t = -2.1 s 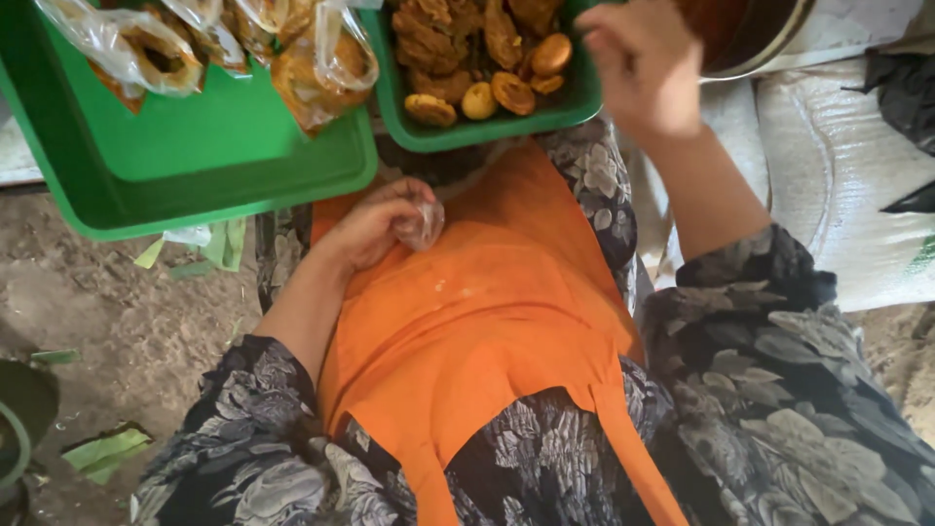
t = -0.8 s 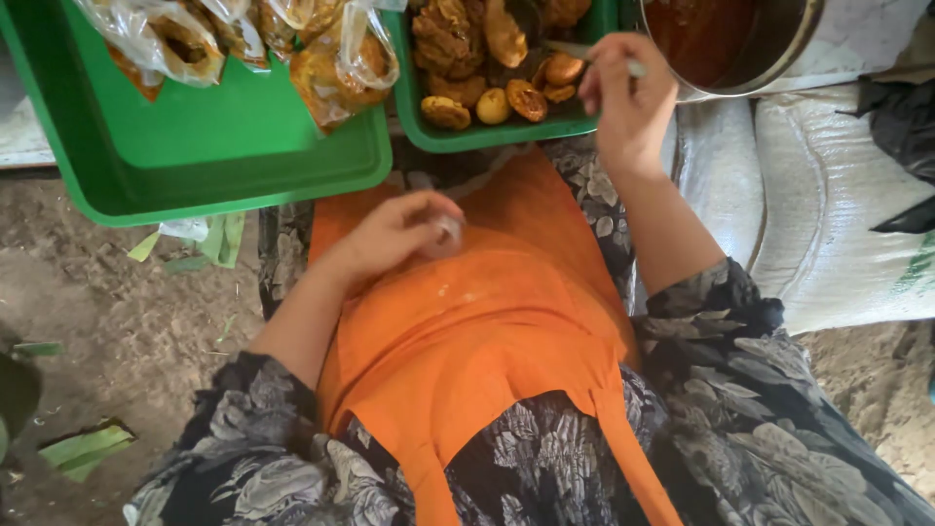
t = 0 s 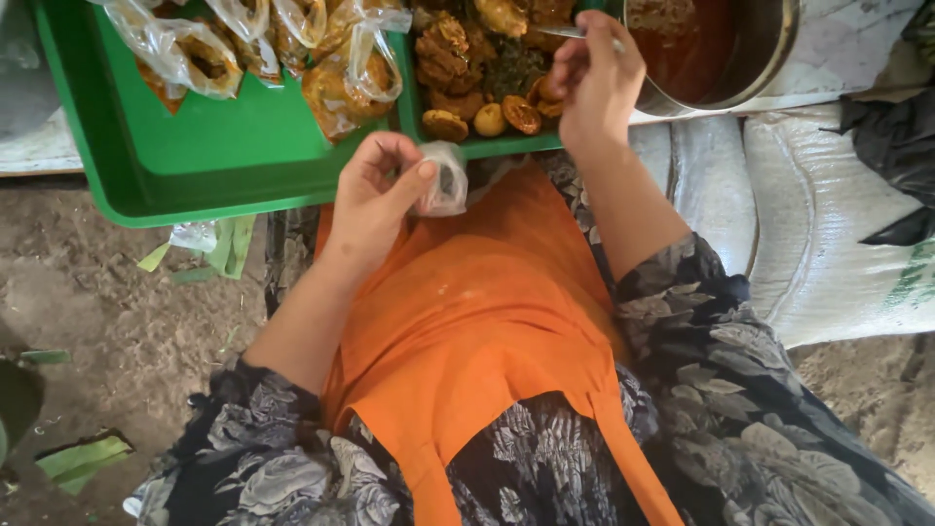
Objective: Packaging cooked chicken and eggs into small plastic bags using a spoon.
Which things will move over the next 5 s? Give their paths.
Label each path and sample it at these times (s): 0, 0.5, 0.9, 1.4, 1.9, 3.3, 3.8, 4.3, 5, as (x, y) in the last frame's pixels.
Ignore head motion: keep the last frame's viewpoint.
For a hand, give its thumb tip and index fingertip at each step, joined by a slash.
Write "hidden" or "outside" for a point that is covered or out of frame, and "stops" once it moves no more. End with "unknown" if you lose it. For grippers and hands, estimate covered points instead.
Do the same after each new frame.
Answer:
metal spoon: (555, 29) (561, 27) (565, 10) (569, 29) (578, 34) (547, 23) (559, 8) outside outside
small clear plastic bag: (441, 178) (390, 235) (385, 229) (386, 225) (386, 224) (423, 201) (399, 51) (389, 61) (388, 28)
cooked chicken drumstick: (500, 15) (489, 15) (511, 8) (500, 4) hidden outside outside outside outside
left hand: (429, 166)/(415, 158) (376, 218)/(374, 212) (365, 211)/(365, 208) (366, 206)/(368, 209) (363, 205)/(365, 203) (371, 183)/(398, 173) (325, 47)/(360, 29) (317, 57)/(348, 46) (312, 28)/(349, 7)
right hand: (604, 19)/(588, 18) (630, 25)/(605, 21) (604, 0)/outside (625, 22)/(605, 19) (632, 15)/(609, 24) (591, 8)/(571, 9) outside outside outside

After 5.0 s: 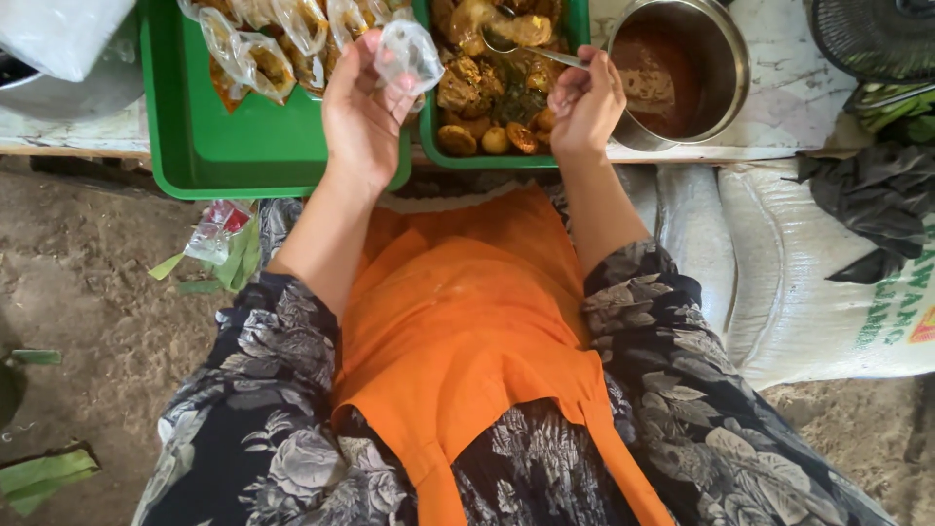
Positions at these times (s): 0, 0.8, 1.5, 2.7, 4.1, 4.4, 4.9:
metal spoon: (538, 51) (581, 38) (579, 42) (571, 74) (557, 72) (599, 34) (564, 53)
small clear plastic bag: (408, 57) (445, 41) (472, 49) (476, 73) (492, 79) (499, 72) (496, 59)
cooked chicken drumstick: (523, 29) (531, 12) (517, 10) (533, 53) (530, 59) (513, 21) outside
left hand: (347, 49)/(378, 38) (386, 24)/(418, 16) (402, 28)/(431, 13) (490, 48)/(452, 5) (461, 33)/(480, 20) (433, 19)/(470, 11) (420, 3)/outside
right hand: (604, 54)/(586, 50) (687, 35)/(663, 40) (678, 37)/(659, 43) (641, 51)/(617, 71) (585, 45)/(575, 59) (676, 7)/(652, 26) (572, 129)/(564, 107)

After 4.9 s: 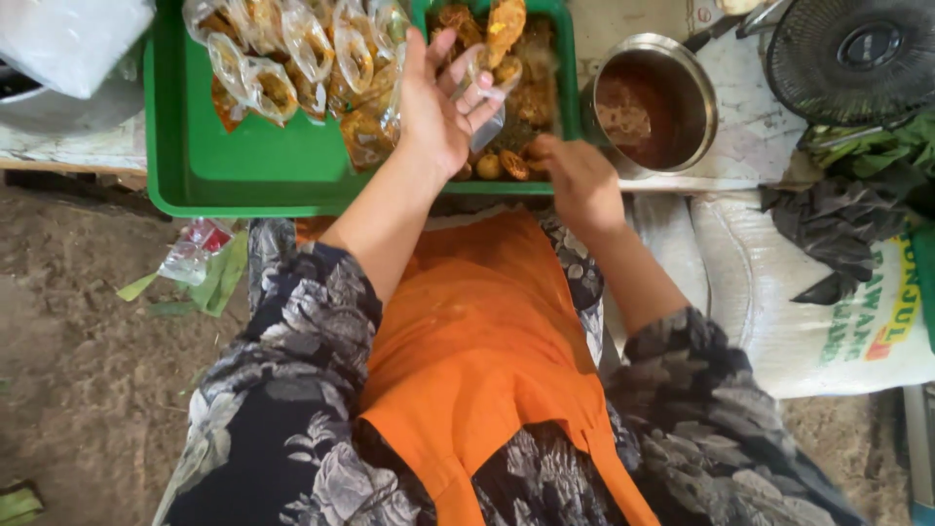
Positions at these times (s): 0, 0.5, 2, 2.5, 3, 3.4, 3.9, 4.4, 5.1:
metal spoon: (546, 88) (557, 85) (674, 133) (732, 129) (782, 115) (800, 108) (812, 107) (709, 133) (787, 104)
small clear plastic bag: (481, 91) (495, 90) (526, 118) (605, 116) (622, 122) (625, 126) (634, 122) (617, 105) (621, 112)
cooked chicken drumstick: (503, 32) (518, 44) (530, 114) (614, 109) (632, 108) (630, 105) stops
left hand: (412, 35)/(453, 33) (418, 37)/(465, 33) (459, 60)/(500, 70) (552, 76)/(576, 74) (576, 66)/(595, 72) (584, 67)/(610, 73) (593, 60)/(623, 75) (562, 51)/(600, 64) (564, 61)/(596, 69)
right hand: (552, 156)/(546, 137) (543, 163)/(540, 143) (688, 139)/(672, 135) (769, 158)/(749, 154) (796, 151)/(776, 151) (788, 156)/(763, 152) (732, 176)/(715, 169) (675, 161)/(665, 158) (818, 154)/(797, 152)

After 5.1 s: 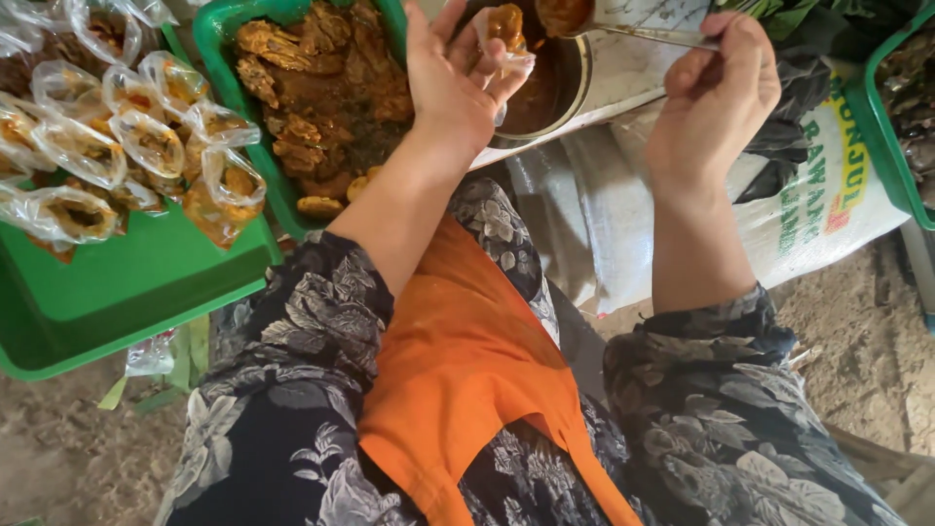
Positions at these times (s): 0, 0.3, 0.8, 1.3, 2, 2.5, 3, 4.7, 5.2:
metal spoon: (628, 31) (610, 36) (588, 43) (558, 91) (548, 109) stops
small clear plastic bag: (505, 44) (509, 47) (506, 41) (453, 56) (290, 266) (283, 257) (168, 238) (193, 186) (193, 186)
cooked chicken drumstick: (505, 28) (507, 26) (511, 32) (454, 50) (295, 259) (287, 253) (172, 227) (194, 179) (194, 179)
left hand: (412, 10)/outside outside outside (325, 37)/(403, 7) (182, 271)/(240, 228) (194, 279)/(227, 237) (62, 221)/(110, 179) outside unknown
right hand: (744, 28)/(717, 34) (705, 37)/(680, 38) (676, 68)/(649, 73) (608, 72)/(593, 68) (613, 100)/(626, 85) (321, 237)/(320, 244) (328, 259)/(311, 255) (467, 256)/(447, 224) (454, 242)/(437, 207)

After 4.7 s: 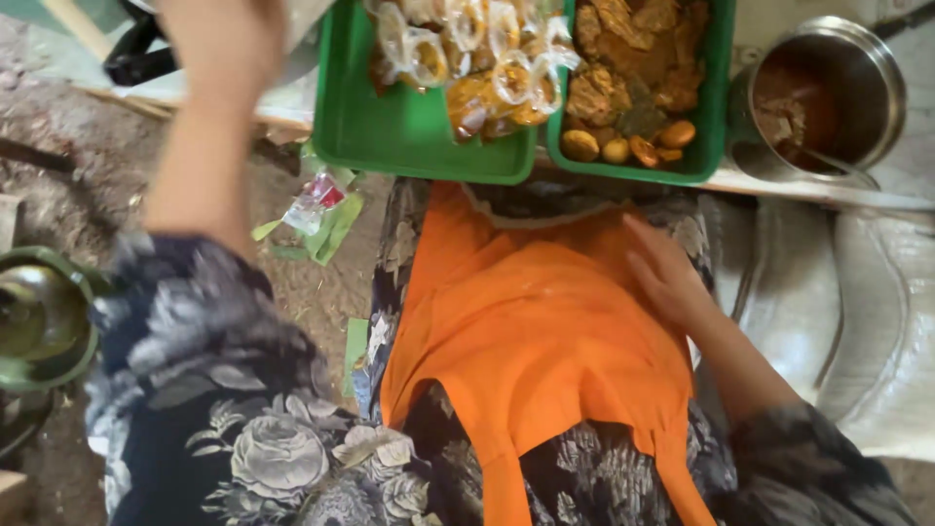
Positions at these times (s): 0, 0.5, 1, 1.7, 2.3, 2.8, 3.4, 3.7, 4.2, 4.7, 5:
metal spoon: (833, 162) (833, 162) (833, 162) (833, 162) (833, 162) (833, 162) (833, 162) (833, 162) (833, 162) (833, 162) (797, 147)
small clear plastic bag: hidden hidden hidden (541, 149) (528, 184) (490, 205) (533, 198) (540, 220) (543, 213) (510, 211) (471, 236)
right hand: (630, 262)/(625, 226) (625, 244)/(630, 206) (623, 239)/(625, 204) (595, 191)/(554, 164) (563, 197)/(559, 188) (511, 218)/(503, 208) (564, 194)/(559, 189) (558, 203)/(551, 194) (556, 208)/(545, 168) (642, 199)/(665, 172) (839, 162)/(849, 157)

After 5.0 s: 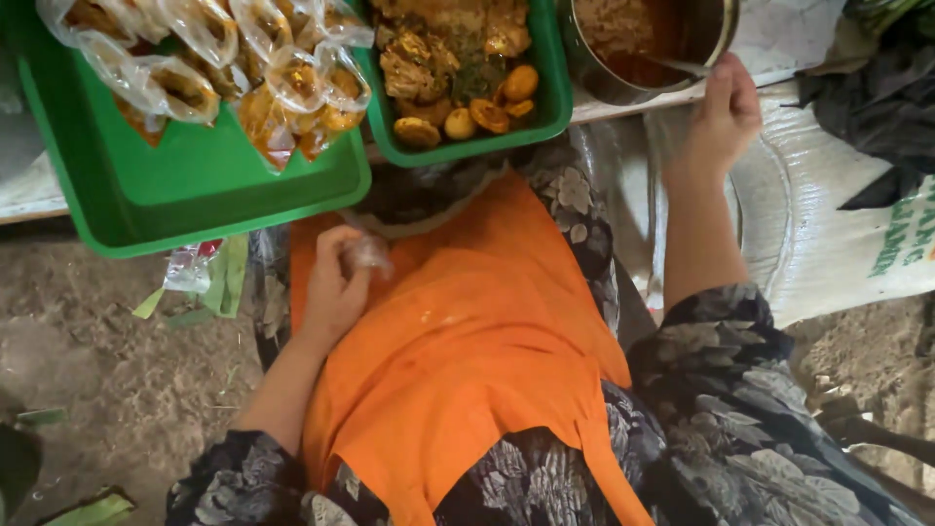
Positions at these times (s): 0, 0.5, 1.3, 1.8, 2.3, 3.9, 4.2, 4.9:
metal spoon: (678, 64) (677, 20) (669, 45) (520, 46) (504, 41) hidden hidden (478, 50)
small clear plastic bag: (365, 256) (382, 243) (371, 234) (367, 238) stops
left hand: (364, 262)/(357, 234) (376, 248)/(375, 217) (370, 244)/(371, 213) (361, 246)/(364, 213) stops
right hand: (724, 69)/(735, 58) outside/(686, 6) (659, 61)/(649, 34) (522, 70)/(519, 66) (521, 49)/(516, 46) unknown

